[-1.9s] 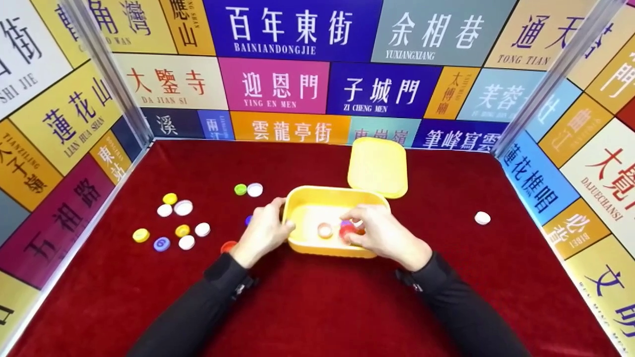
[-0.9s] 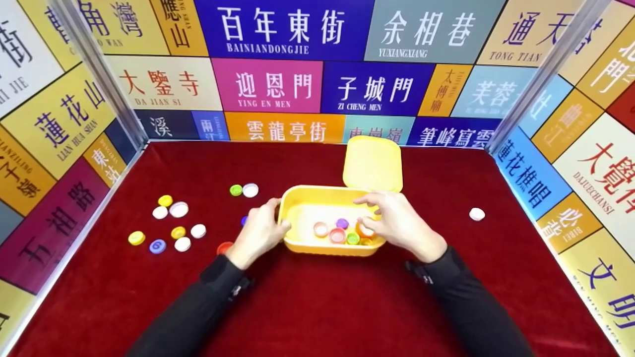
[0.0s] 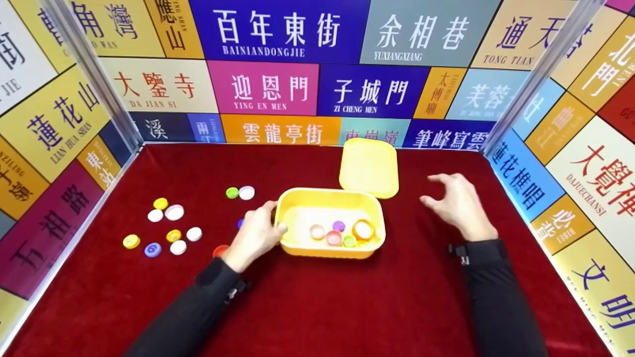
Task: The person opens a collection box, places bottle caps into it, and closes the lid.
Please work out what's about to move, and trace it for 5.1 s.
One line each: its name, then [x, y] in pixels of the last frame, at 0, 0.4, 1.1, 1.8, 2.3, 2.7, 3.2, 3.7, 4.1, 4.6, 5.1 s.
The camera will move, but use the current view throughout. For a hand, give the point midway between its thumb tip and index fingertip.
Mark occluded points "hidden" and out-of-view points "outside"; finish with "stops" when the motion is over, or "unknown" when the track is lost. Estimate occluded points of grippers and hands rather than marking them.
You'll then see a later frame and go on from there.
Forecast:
small white bottle cap: hidden hidden hidden [438, 196] [397, 192] [364, 206] hidden hidden hidden hidden hidden
right hand: [431, 184] [454, 192] [469, 208] [441, 185] [396, 185] [365, 202] [356, 213] [356, 208] [366, 195] [373, 200] [375, 210]

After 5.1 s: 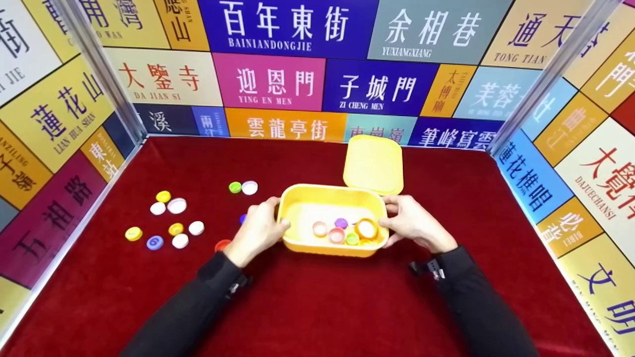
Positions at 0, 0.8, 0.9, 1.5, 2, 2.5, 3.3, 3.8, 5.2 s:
green bottle cap: [235, 186] [235, 186] [235, 186] [235, 186] [237, 188] [229, 192] [275, 201] [303, 220] [304, 231]
left hand: [291, 206] [267, 184] [262, 183] [255, 182] [247, 186] [238, 189] [288, 198] [317, 218] [296, 180]

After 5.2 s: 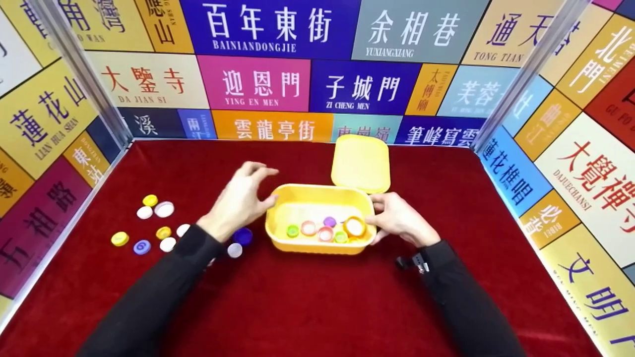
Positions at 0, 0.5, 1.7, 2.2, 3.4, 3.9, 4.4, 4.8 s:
white bottle cap: [238, 189] [238, 189] [244, 188] [268, 193] [309, 228] stops
left hand: [284, 180] [259, 178] [257, 186] [283, 190] [318, 219] [317, 215] [292, 194] [264, 197]

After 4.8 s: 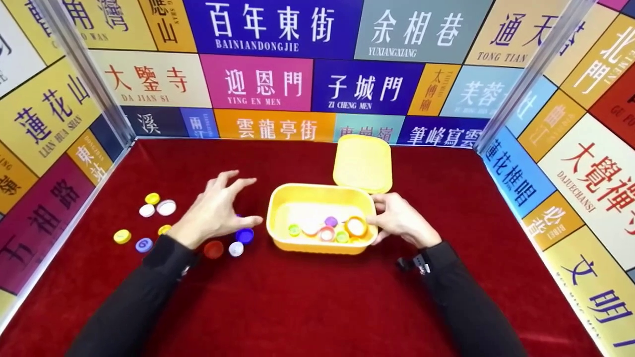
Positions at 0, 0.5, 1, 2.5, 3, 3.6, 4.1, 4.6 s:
small blue bottle cap: [238, 218] [238, 218] [235, 219] [291, 208] [293, 215] stops
left hand: [266, 196] [247, 209] [249, 218] [303, 207] [306, 208] [292, 192] [267, 201] [267, 227]

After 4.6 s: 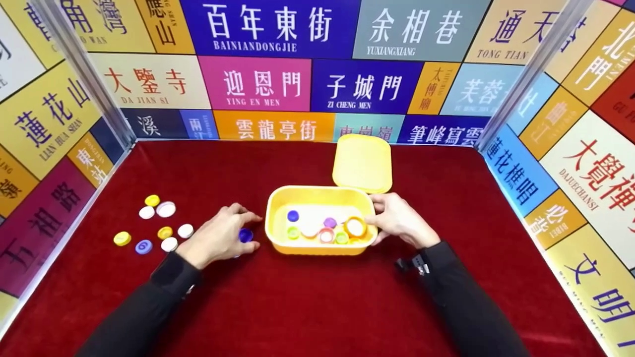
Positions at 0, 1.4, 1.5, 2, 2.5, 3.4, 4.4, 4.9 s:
large blue bottle cap: [245, 235] [274, 202] [283, 203] [299, 208] [306, 213] stops
left hand: [266, 228] [290, 199] [298, 201] [313, 206] [314, 209] [294, 203] [255, 245] [246, 243]

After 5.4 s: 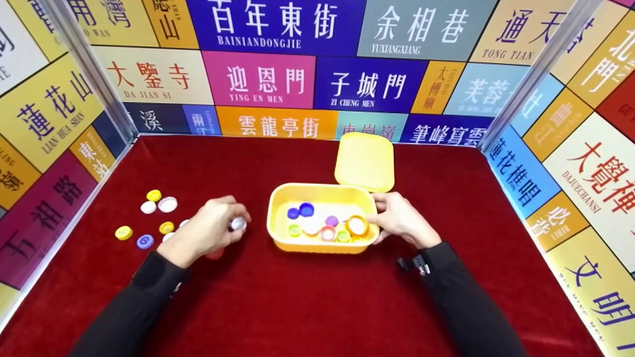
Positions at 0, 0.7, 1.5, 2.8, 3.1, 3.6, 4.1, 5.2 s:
small white bottle cap: [238, 224] [277, 207] hidden [283, 225] stops
wide white bottle cap: [168, 204] [168, 204] [168, 204] hidden hidden hidden [176, 205] [260, 194]
left hand: [254, 220] [291, 205] [304, 212] [228, 186] [202, 196] [189, 200] [188, 200] [273, 188]

